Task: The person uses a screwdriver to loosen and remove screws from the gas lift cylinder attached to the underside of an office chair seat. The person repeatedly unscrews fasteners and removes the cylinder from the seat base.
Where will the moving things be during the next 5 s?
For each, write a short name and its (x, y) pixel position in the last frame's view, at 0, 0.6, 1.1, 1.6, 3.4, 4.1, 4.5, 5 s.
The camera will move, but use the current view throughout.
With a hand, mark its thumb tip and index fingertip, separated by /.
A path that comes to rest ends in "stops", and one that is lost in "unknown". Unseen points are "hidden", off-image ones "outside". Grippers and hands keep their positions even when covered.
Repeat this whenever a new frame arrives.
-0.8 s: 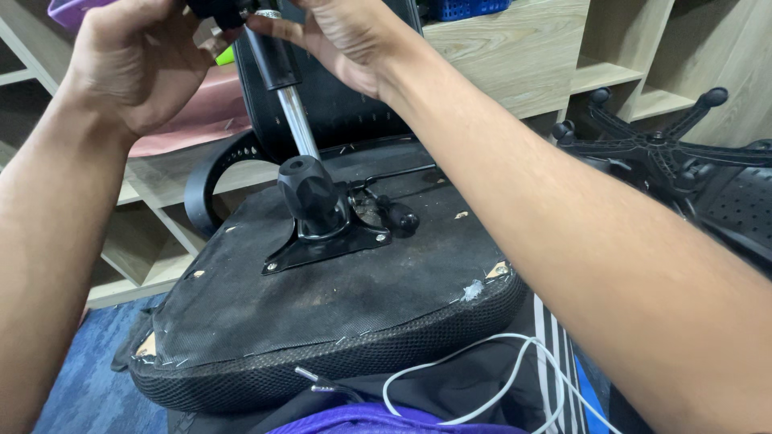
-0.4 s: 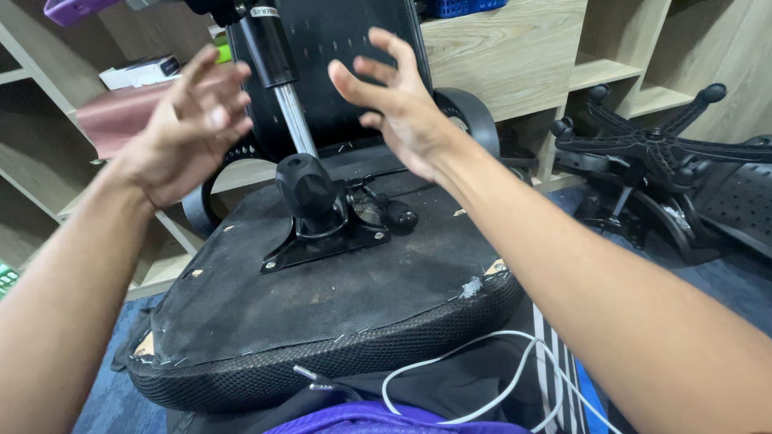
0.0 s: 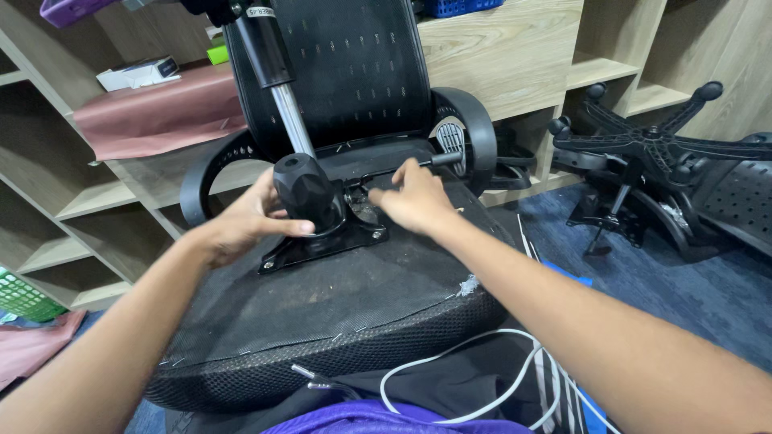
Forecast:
black-handled screwdriver: (397, 200) (405, 185) (395, 155) (334, 196) (384, 209) stops
phone in purple case: (72, 10) (72, 10) (72, 10) (72, 10) outside outside outside (85, 3)
left hand: (308, 235)/(298, 172) (339, 231)/(310, 201) (338, 230)/(315, 203) (335, 225)/(302, 192) outside/(206, 18) outside outside/(225, 4) outside
right hand: (369, 197)/(398, 183) (394, 187)/(414, 177) (377, 157)/(400, 138) (338, 214)/(327, 181) outside outside outside outside

